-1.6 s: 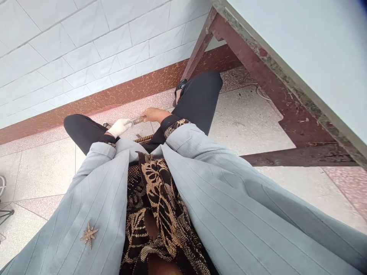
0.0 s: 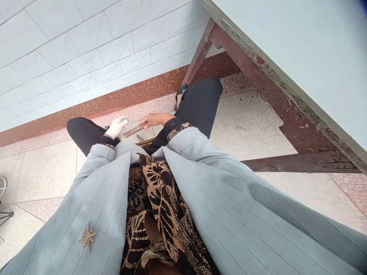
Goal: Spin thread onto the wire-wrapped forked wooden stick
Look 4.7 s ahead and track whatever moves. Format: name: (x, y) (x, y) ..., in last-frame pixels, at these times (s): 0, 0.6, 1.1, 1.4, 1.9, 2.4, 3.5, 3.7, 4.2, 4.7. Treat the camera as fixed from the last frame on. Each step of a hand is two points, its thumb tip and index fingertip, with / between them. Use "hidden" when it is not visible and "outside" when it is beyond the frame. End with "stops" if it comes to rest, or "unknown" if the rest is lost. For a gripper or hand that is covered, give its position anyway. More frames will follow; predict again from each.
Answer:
wire-wrapped forked wooden stick: (138, 129) (137, 115) (138, 131) (137, 132) (134, 118) (137, 110) (140, 119) (140, 131) (141, 112) (139, 130)
left hand: (128, 121)/(129, 123) (134, 129)/(134, 131) (132, 130)/(134, 132) (132, 128)/(132, 129) (133, 122)/(132, 125) (135, 127)/(136, 130) (135, 130)/(136, 131) (132, 126)/(133, 126) (136, 131)/(138, 132) (133, 125)/(132, 125)
right hand: (146, 129)/(138, 129) (140, 120)/(135, 117) (145, 132)/(138, 130) (145, 132)/(136, 132) (138, 122)/(130, 118) (139, 114)/(136, 109) (144, 121)/(141, 119) (147, 130)/(140, 130) (143, 117)/(140, 111) (145, 130)/(136, 127)

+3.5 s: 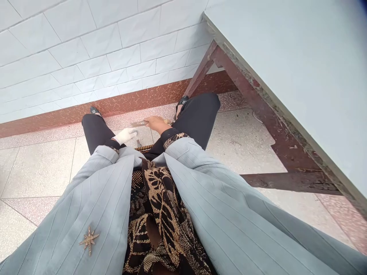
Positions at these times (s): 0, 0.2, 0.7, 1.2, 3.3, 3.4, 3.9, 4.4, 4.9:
wire-wrapped forked wooden stick: (142, 124) (141, 135) (143, 118) (140, 134) (140, 137) (140, 137) (141, 112) (140, 134) (140, 116)
right hand: (146, 127)/(142, 124) (148, 136)/(140, 134) (145, 122)/(142, 116) (147, 135)/(137, 132) (147, 137)/(140, 135) (146, 138)/(139, 137) (144, 118)/(141, 113) (147, 135)/(139, 133) (143, 121)/(138, 116)

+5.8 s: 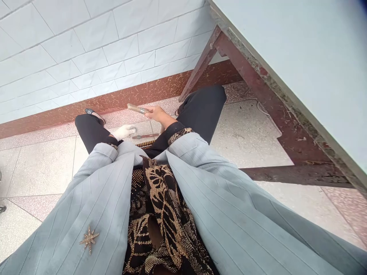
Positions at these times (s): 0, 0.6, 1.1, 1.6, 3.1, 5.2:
wire-wrapped forked wooden stick: (142, 111) (139, 132) (139, 110) hidden (137, 121) (131, 123)
right hand: (144, 116)/(141, 110) (146, 133)/(139, 132) (140, 116)/(136, 109) unknown

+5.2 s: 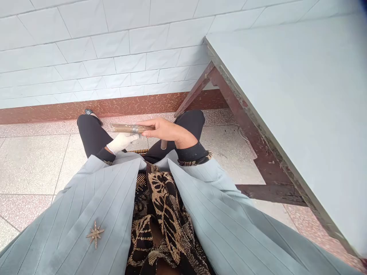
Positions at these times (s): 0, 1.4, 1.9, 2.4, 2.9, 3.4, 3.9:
wire-wrapped forked wooden stick: (135, 129) (140, 137) (145, 128) (141, 136) (144, 126) (144, 134) (149, 128)
right hand: (141, 135)/(130, 127) (148, 144)/(137, 132) (150, 135)/(143, 127) (149, 144)/(138, 132) (149, 134)/(142, 122) (152, 139)/(144, 135) (154, 136)/(146, 122)

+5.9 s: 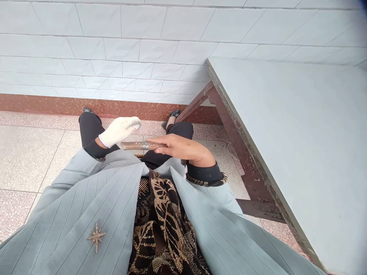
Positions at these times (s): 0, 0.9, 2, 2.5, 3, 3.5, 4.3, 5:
wire-wrapped forked wooden stick: (144, 146) (147, 150) (149, 143) (159, 129) (160, 130) (160, 136) (153, 158) (159, 138)
left hand: (135, 125)/(139, 127) (140, 141)/(140, 144) (139, 136)/(138, 140) (148, 146)/(147, 151) stops
right hand: (153, 151)/(141, 146) (155, 153)/(144, 149) (156, 148)/(145, 140) (161, 136)/(155, 125) (166, 136)/(162, 129) (162, 142)/(153, 132) (159, 162)/(150, 160) (164, 141)/(157, 136)

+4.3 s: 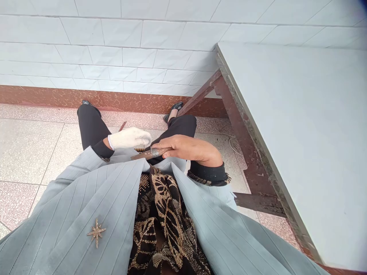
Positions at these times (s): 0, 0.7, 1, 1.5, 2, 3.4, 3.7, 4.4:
wire-wrapped forked wooden stick: (154, 153) (160, 131) (154, 144) (165, 119) (152, 141) (163, 115) (167, 106) (184, 124)
left hand: (147, 141)/(147, 144) (150, 140)/(150, 143) (144, 130)/(146, 132) (149, 146)/(148, 151) (142, 130)/(143, 134) (148, 127)/(148, 131) (153, 131)/(153, 135) unknown
right hand: (161, 156)/(151, 154) (166, 135)/(159, 130) (160, 149)/(150, 147) (166, 127)/(159, 114) (157, 147)/(145, 140) (162, 125)/(154, 113) (170, 114)/(164, 106) (191, 135)/(175, 117)

